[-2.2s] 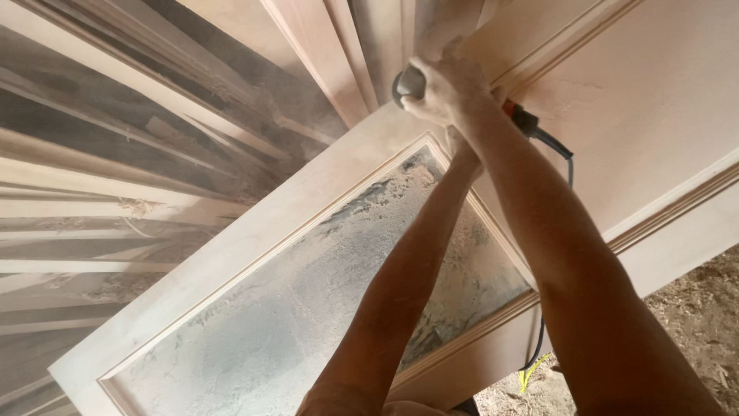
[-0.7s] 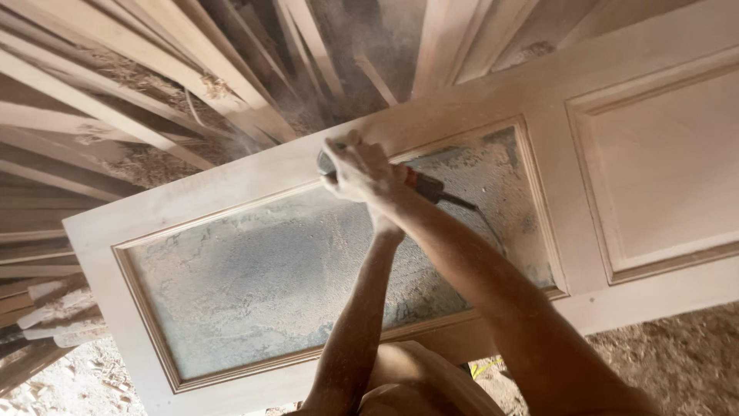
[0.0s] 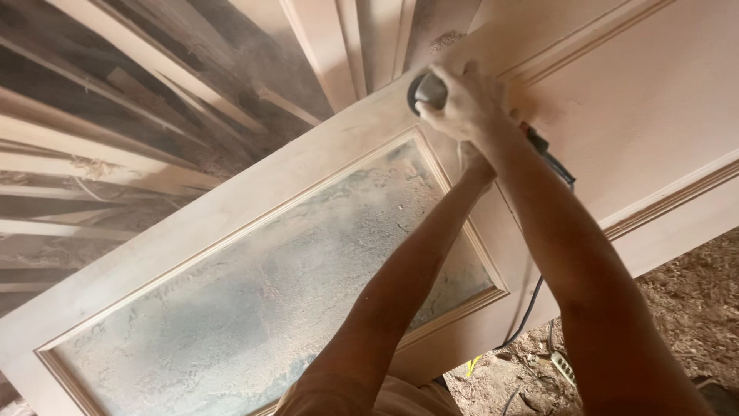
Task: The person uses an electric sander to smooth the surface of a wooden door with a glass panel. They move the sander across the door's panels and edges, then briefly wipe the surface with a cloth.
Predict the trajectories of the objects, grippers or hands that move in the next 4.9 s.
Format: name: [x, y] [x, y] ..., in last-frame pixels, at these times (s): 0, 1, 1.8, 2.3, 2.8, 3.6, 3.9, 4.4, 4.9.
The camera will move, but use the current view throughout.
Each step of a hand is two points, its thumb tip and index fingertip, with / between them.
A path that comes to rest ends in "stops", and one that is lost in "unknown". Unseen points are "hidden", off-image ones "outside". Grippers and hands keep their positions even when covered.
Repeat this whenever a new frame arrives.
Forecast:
red electric disc sander: [473, 113] [268, 362] outside outside outside outside outside outside outside
left hand: [523, 116]/[522, 109] [393, 328]/[390, 314] outside outside outside outside outside outside outside
right hand: [419, 116]/[433, 70] [257, 386]/[243, 337] outside outside outside outside outside outside outside

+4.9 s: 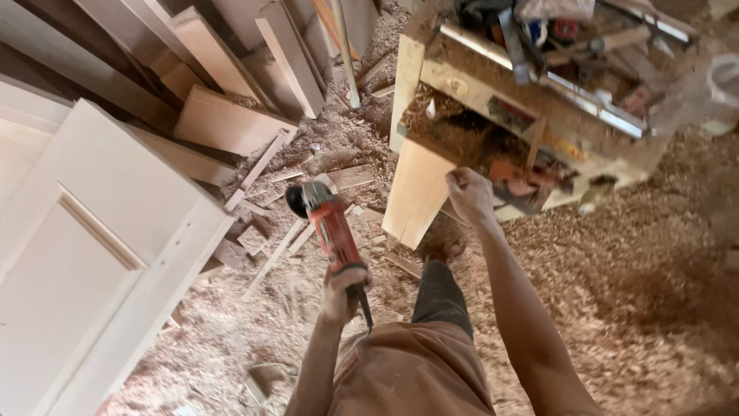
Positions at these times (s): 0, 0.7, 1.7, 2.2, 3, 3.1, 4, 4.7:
red electric disc sander: [330, 229] outside [429, 124] [431, 121] [434, 130] stops
small folded piece of sandpaper: hidden hidden hidden [644, 44] [639, 37] [654, 26] [185, 308] [150, 349]
left hand: [364, 272]/[361, 258] outside [459, 143]/[419, 143] [457, 148]/[421, 140] [379, 232]/[370, 236] [376, 236]/[366, 240] [176, 337]/[184, 323] [142, 365]/[150, 355]
right hand: [450, 177]/[451, 176] [426, 106]/[430, 100] [591, 69]/[595, 67] [567, 71]/[574, 67] [633, 52]/[640, 43] [653, 30]/[669, 14] [182, 320]/[184, 317] [152, 361]/[157, 350]

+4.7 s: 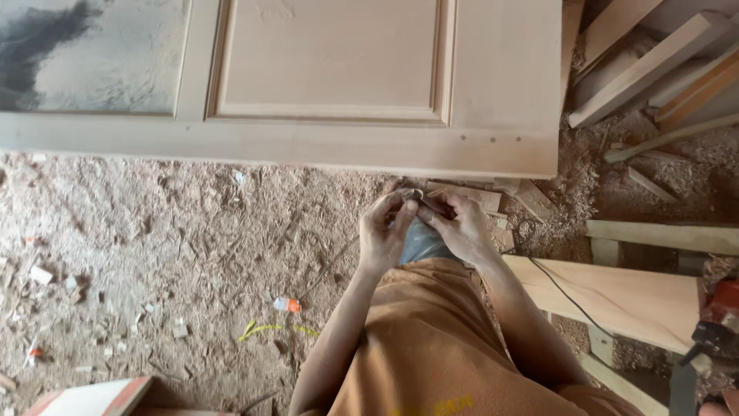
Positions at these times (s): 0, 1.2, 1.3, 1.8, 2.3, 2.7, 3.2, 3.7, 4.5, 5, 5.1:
small folded piece of sandpaper: [423, 201] [460, 2] outside [454, 80] [456, 17] [446, 65] [444, 31] [445, 74] outside [445, 0] outside
left hand: [411, 207]/[411, 201] [335, 32]/[333, 18] [336, 36]/[333, 23] [336, 32]/[332, 18] [338, 34]/[334, 19] [339, 38]/[334, 19] [338, 33]/[333, 19] [338, 23]/[334, 9] [338, 25]/[334, 7] [341, 21]/[333, 5] [342, 19]/[333, 3]
right hand: [423, 216]/[426, 209] outside outside [446, 80]/[458, 67] [450, 19]/[459, 9] [440, 61]/[452, 58] [440, 22]/[449, 12] [439, 73]/[449, 60] outside outside outside

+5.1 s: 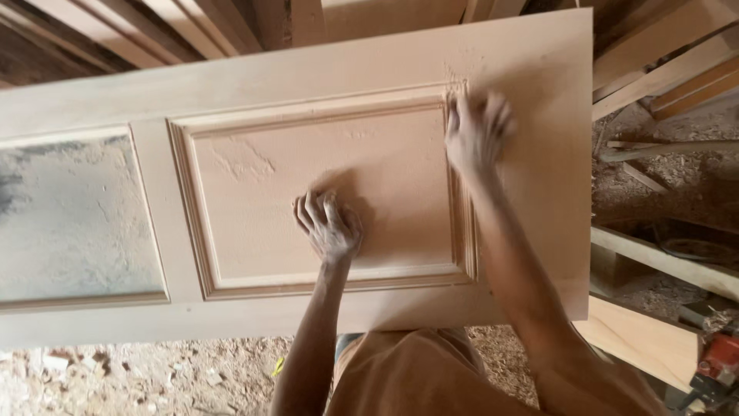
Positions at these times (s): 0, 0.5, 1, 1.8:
small folded piece of sandpaper: [453, 105] [454, 119] [455, 176] [468, 248]
right hand: [450, 121]/[459, 104] [451, 116]/[464, 108] [456, 181]/[461, 168] [465, 256]/[475, 259]

